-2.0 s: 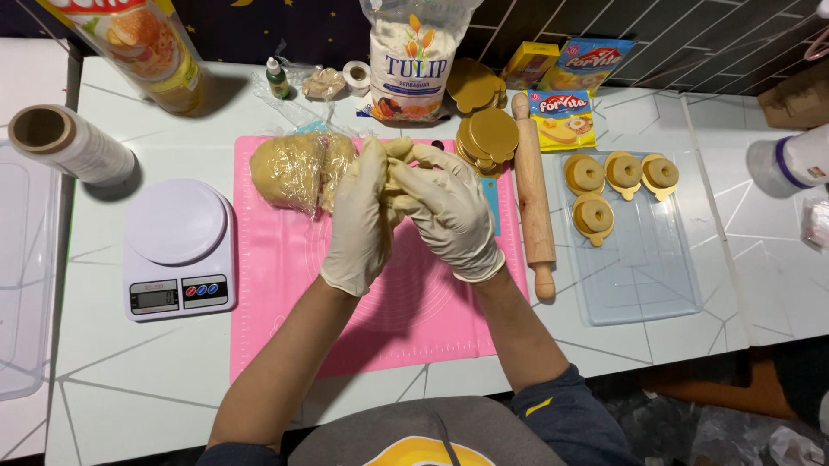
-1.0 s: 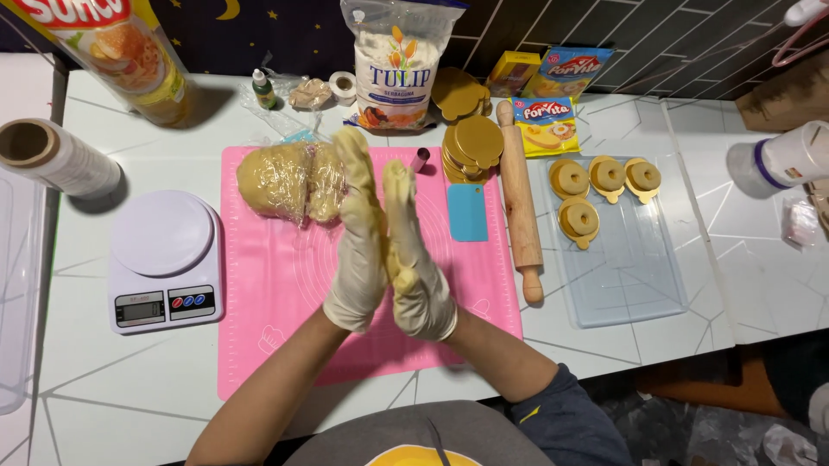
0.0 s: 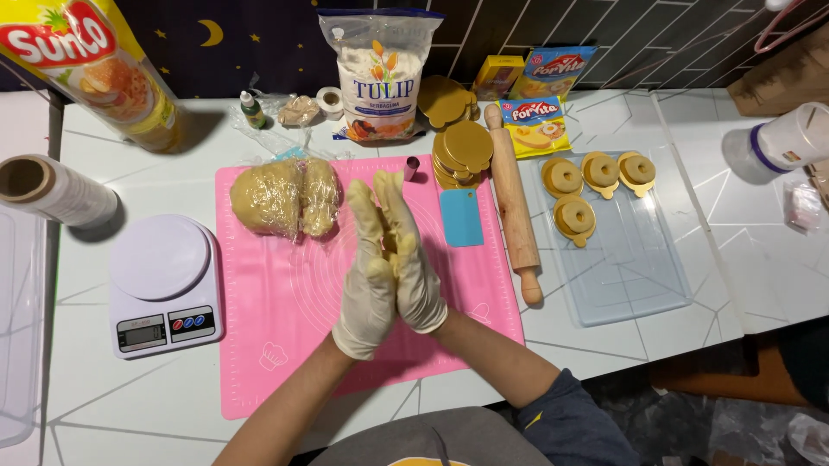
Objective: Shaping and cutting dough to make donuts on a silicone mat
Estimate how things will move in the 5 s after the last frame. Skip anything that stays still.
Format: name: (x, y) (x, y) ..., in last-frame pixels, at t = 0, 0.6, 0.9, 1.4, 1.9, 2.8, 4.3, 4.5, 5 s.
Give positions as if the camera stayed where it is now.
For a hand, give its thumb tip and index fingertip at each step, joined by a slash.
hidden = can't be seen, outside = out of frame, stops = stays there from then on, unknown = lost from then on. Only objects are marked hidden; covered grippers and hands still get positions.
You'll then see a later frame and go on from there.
small piece of yellow dough: (389, 242) (369, 256) (396, 261) (367, 255) (363, 270) (367, 272) (397, 267) (367, 269) (382, 268)
left hand: (401, 252)/(383, 192) (339, 231)/(352, 154) (375, 274)/(368, 181) (349, 255)/(347, 175) (330, 250)/(345, 194) (315, 235)/(331, 177) (371, 288)/(375, 202) (330, 262)/(330, 176) (345, 256)/(347, 181)
right hand: (396, 244)/(383, 186) (391, 287)/(384, 211) (378, 274)/(395, 183) (397, 249)/(381, 221) (378, 283)/(359, 238) (360, 280)/(371, 226) (378, 269)/(388, 215) (392, 272)/(375, 212) (390, 272)/(374, 198)

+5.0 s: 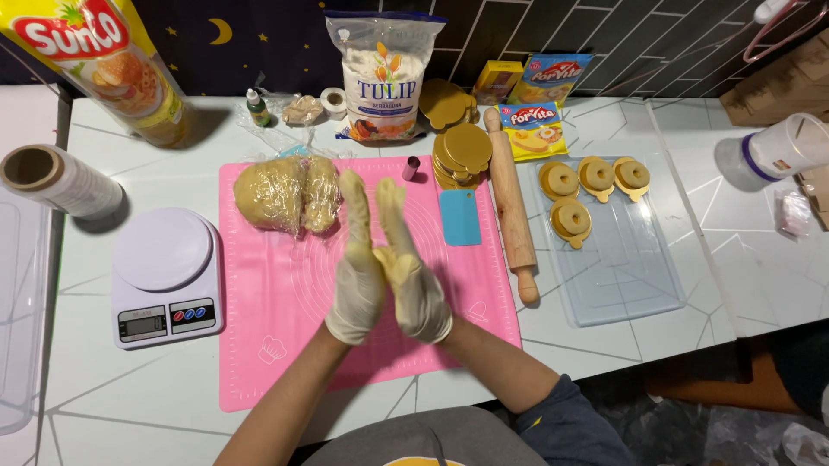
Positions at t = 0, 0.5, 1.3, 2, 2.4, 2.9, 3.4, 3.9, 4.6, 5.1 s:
small piece of yellow dough: (383, 259) (400, 261) (399, 273) (387, 246) (372, 255) (381, 254) (379, 259) (373, 258) stops
left hand: (349, 245)/(351, 175) (382, 270)/(373, 198) (388, 284)/(379, 206) (336, 220)/(356, 219) (365, 235)/(360, 260) (373, 251)/(370, 234) (379, 264)/(366, 233) (356, 263)/(359, 251) (353, 249)/(354, 254) (345, 240)/(345, 248)
right hand: (391, 261)/(377, 192) (396, 255)/(374, 205) (379, 252)/(375, 200) (364, 267)/(382, 221) (370, 280)/(375, 230) (369, 275)/(378, 233) (372, 281)/(379, 240) (370, 272)/(374, 238) (389, 274)/(368, 242) (387, 273)/(358, 242)

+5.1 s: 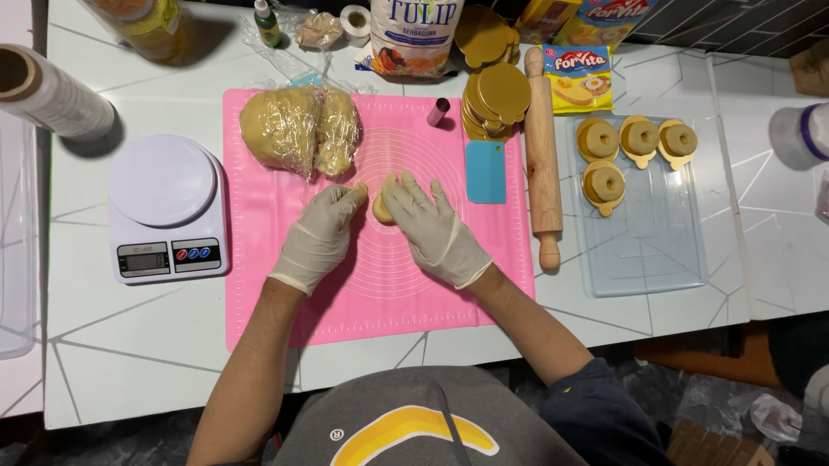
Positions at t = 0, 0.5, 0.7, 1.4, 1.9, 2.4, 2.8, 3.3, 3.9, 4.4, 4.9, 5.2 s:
left hand: (365, 189)/(364, 197) (359, 209)/(370, 195) (384, 214)/(385, 181) (415, 247)/(401, 194) (347, 223)/(360, 181) (342, 217)/(362, 191) (350, 219)/(364, 191) (417, 238)/(404, 191) (417, 236)/(404, 189) (391, 244)/(393, 202) (390, 251)/(394, 209) (370, 232)/(374, 187)
right hand: (407, 228)/(379, 192) (414, 236)/(392, 194) (425, 224)/(408, 180) (419, 228)/(400, 188) (377, 249)/(386, 196) (369, 241)/(372, 197) (374, 246)/(380, 200) (417, 220)/(419, 182) (418, 222)/(413, 184) (402, 242)/(398, 205) (400, 252)/(397, 210) (398, 243)/(397, 200)

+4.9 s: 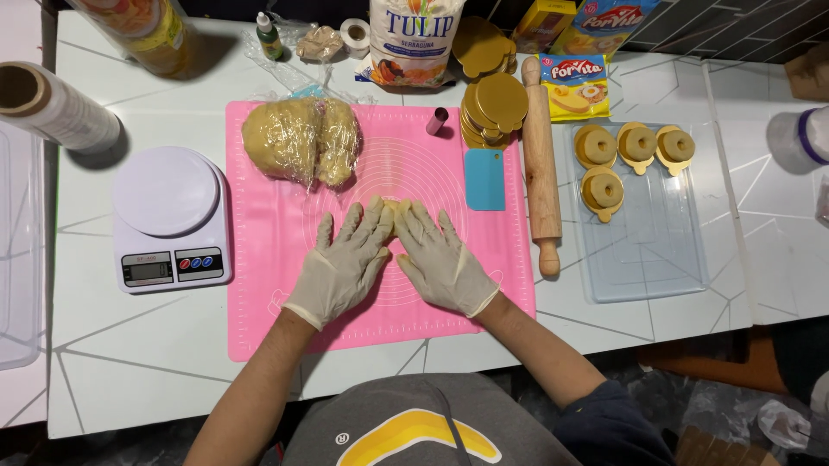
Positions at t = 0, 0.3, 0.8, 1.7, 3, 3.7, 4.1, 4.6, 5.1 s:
left hand: (387, 256)/(391, 215) (367, 238)/(371, 193) (355, 235)/(354, 194) (388, 247)/(389, 204) (394, 248)/(393, 207) (396, 245)/(388, 195) (347, 232)/(347, 187) stops
right hand: (397, 257)/(394, 215) (395, 249)/(394, 205) (370, 256)/(376, 202) (388, 255)/(398, 205) (392, 242)/(396, 196) (391, 236)/(402, 190) (376, 242)/(388, 189) (358, 259)/(366, 203) (370, 267)/(379, 215)

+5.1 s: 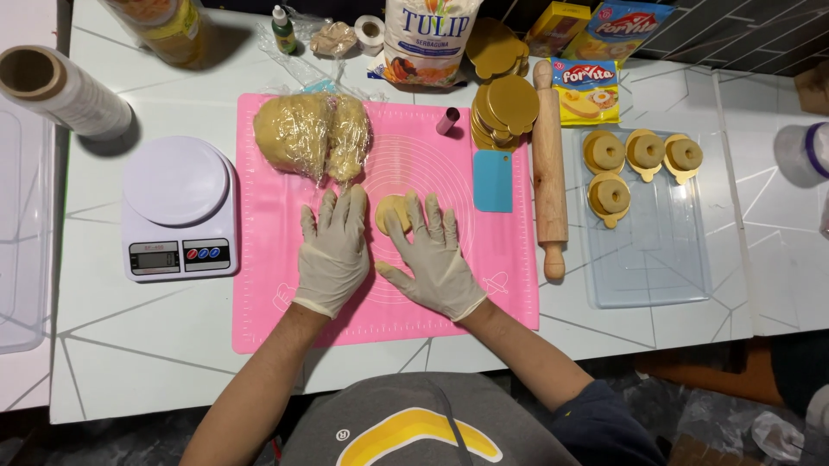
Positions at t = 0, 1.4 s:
left hand: (358, 230)/(361, 187) (427, 249)/(409, 195)
right hand: (376, 265)/(387, 213) (428, 236)/(436, 198)

